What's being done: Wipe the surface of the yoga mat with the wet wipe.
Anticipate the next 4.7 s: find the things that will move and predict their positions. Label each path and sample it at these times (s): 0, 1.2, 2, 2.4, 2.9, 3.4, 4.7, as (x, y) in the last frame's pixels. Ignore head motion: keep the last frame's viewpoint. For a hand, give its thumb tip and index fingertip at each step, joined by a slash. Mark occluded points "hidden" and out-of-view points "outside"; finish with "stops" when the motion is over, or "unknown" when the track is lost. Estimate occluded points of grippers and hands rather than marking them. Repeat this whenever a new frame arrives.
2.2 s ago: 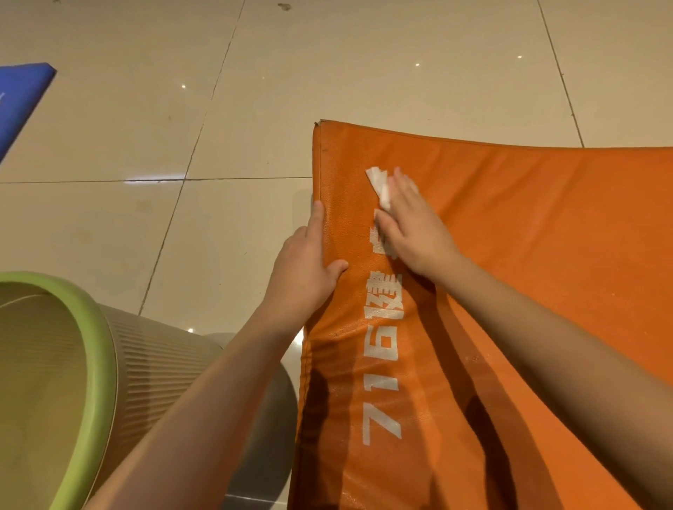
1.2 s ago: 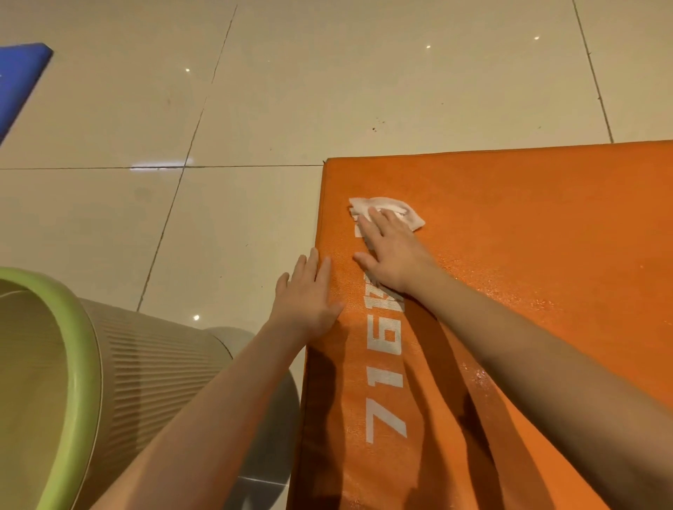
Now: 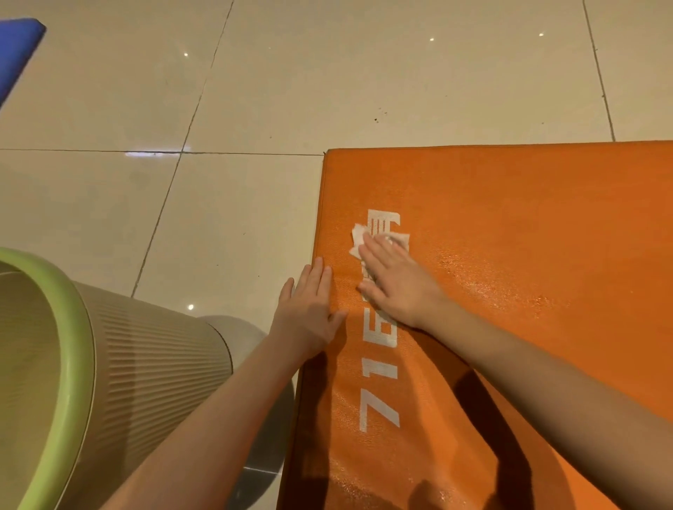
white wet wipe: (376, 241) (355, 297) (369, 282) (381, 272) (371, 300) (366, 300) (368, 387)
left hand: (347, 303)/(326, 257) (342, 317)/(327, 274) (340, 323)/(326, 279) (340, 322)/(326, 283) (346, 353)/(331, 309) (340, 353)/(330, 306) (337, 387)/(324, 345)
right hand: (355, 279)/(359, 237) (354, 340)/(355, 283) (369, 318)/(371, 271) (377, 304)/(385, 258) (360, 351)/(360, 297) (343, 361)/(353, 301) (365, 454)/(362, 372)

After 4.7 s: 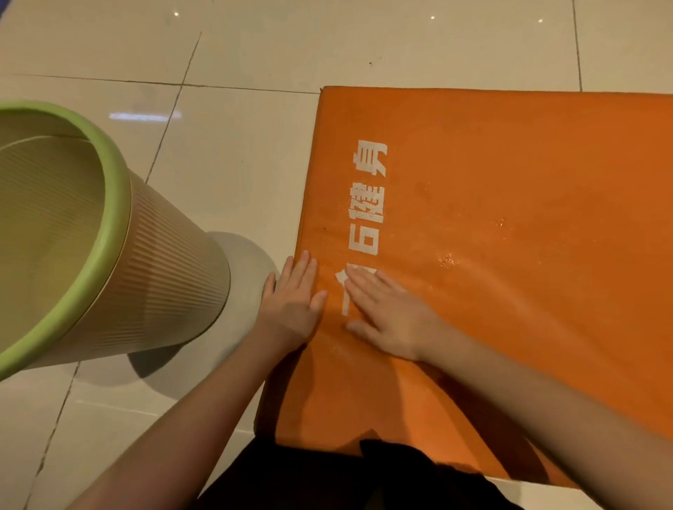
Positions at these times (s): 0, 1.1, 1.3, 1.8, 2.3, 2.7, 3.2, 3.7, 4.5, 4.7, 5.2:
white wet wipe: (349, 276) (343, 345) (355, 335) (320, 366) (321, 397) (365, 397) (414, 354) (388, 367) (416, 373) (413, 381) (415, 395)
left hand: (323, 284)/(312, 252) (324, 296)/(315, 263) (324, 296)/(316, 264) (321, 305)/(314, 270) (322, 304)/(314, 271) (324, 302)/(315, 268) (360, 317)/(351, 278) stops
right hand: (344, 320)/(345, 270) (344, 403)/(339, 335) (353, 381)/(352, 323) (328, 421)/(315, 361) (340, 462)/(313, 407) (385, 463)/(356, 403) (415, 402)/(400, 353) (404, 399)/(391, 350) (418, 390)/(420, 366) (411, 397)/(403, 342) (388, 445)/(386, 357)

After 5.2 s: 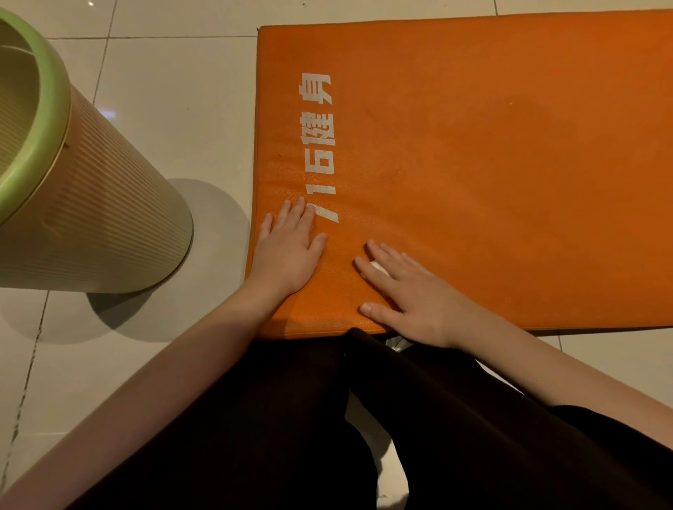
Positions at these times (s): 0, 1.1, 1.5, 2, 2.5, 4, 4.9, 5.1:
white wet wipe: (380, 269) (368, 274) (364, 256) (375, 204) (352, 217) (366, 179) (356, 155) (359, 149)
left hand: (322, 227)/(309, 196) (323, 228)/(309, 197) (322, 228)/(309, 197) (323, 226)/(309, 197) (321, 220)/(311, 193) (326, 199)/(313, 172) (328, 183)/(315, 157) (328, 183)/(316, 156)
right hand: (360, 307)/(351, 250) (348, 300)/(350, 246) (352, 269)/(357, 225) (363, 214)/(373, 188) (351, 226)/(351, 195) (365, 186)/(368, 161) (345, 171)/(356, 141) (354, 159)/(361, 129)

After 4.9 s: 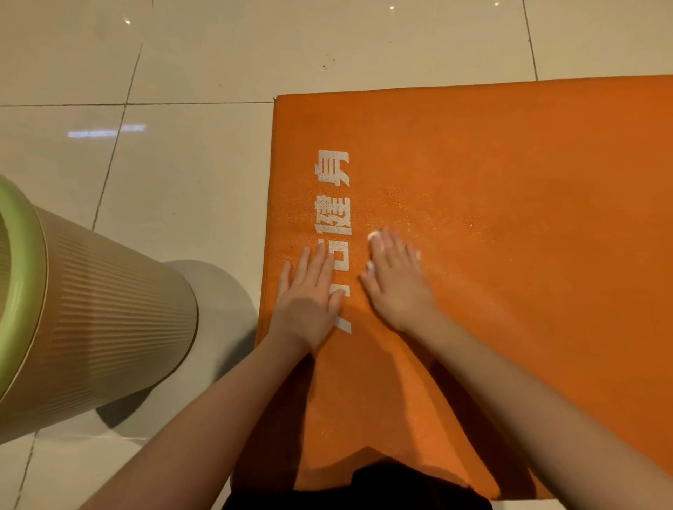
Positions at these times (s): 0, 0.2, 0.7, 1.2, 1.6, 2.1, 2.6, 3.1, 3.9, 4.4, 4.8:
white wet wipe: (374, 247) (377, 239) (379, 214) (366, 230) (363, 205) (377, 172) (362, 196) (378, 217) (379, 194) (379, 179) (369, 174)
left hand: (342, 282)/(329, 246) (342, 281)/(330, 245) (340, 291)/(329, 265) (338, 243)/(325, 213) (341, 233)/(327, 206) (344, 223)/(332, 191) (345, 227)/(331, 200) (347, 250)/(336, 212) (358, 213)/(343, 183) (357, 212)/(346, 174) (356, 181)/(342, 151)
right hand: (361, 267)/(374, 230) (371, 253)/(380, 216) (368, 233)/(380, 200) (367, 243)/(364, 211) (363, 217)/(361, 186) (371, 184)/(380, 155) (361, 212)/(361, 181) (378, 229)/(379, 196) (380, 199)/(380, 175) (376, 193)/(380, 161) (367, 187)/(370, 156)

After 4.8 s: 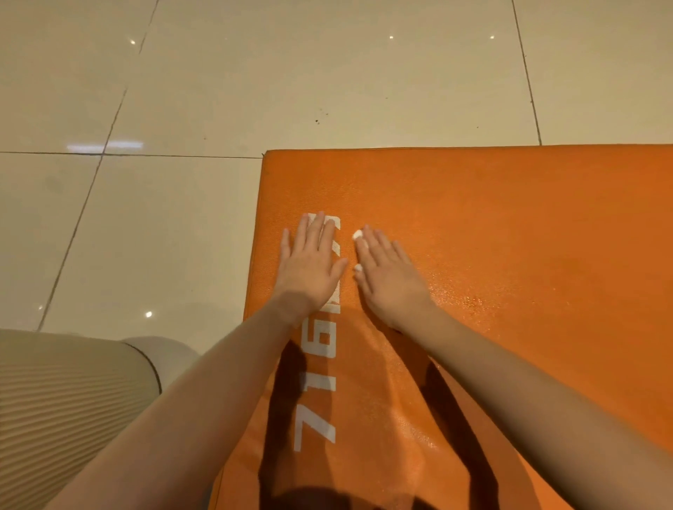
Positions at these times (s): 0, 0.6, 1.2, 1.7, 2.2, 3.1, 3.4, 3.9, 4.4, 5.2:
white wet wipe: (359, 247) (365, 195) (370, 169) (379, 166) (394, 167) (407, 220) (405, 233) (367, 289) (378, 307) (376, 348)
left hand: (345, 253)/(330, 216) (337, 256)/(325, 222) (337, 257)/(326, 224) (337, 258)/(325, 225) (336, 256)/(324, 224) (347, 278)/(332, 244) (350, 291)/(334, 257) (347, 312)/(329, 269) (338, 332)/(321, 290) (340, 404)/(322, 349)
right hand: (356, 262)/(361, 226) (361, 210)/(366, 180) (367, 169)/(377, 141) (381, 176)/(386, 147) (387, 181)/(400, 154) (404, 231)/(417, 199) (406, 245)/(415, 213) (367, 307)/(372, 263) (382, 322)/(384, 276) (368, 372)/(375, 321)

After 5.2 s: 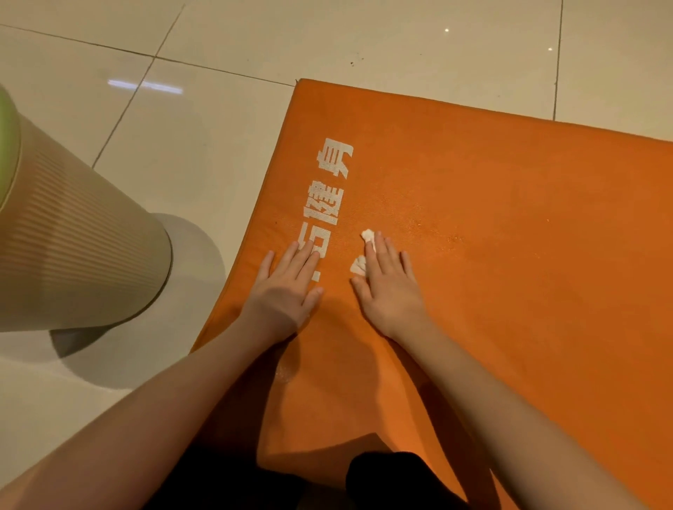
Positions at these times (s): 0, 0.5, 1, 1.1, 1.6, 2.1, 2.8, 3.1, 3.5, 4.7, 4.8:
white wet wipe: (364, 254) (345, 279) (363, 285) (343, 307) (339, 346) (331, 362) (345, 419) (373, 411) (383, 434) (373, 342) (375, 316)
left hand: (323, 285)/(317, 250) (321, 283)/(318, 246) (323, 282)/(318, 246) (322, 282)/(317, 247) (311, 302)/(306, 267) (308, 305)/(304, 269) (307, 305)/(303, 271) (337, 321)/(328, 281) stops
right hand: (353, 271)/(368, 235) (342, 299)/(349, 260) (355, 299)/(367, 263) (336, 331)/(344, 286) (339, 366)/(340, 317) (328, 391)/(328, 338) (359, 448)/(340, 391) (382, 444)/(366, 382) (397, 471)/(375, 404) (367, 360)/(380, 312) (362, 332)/(378, 290)

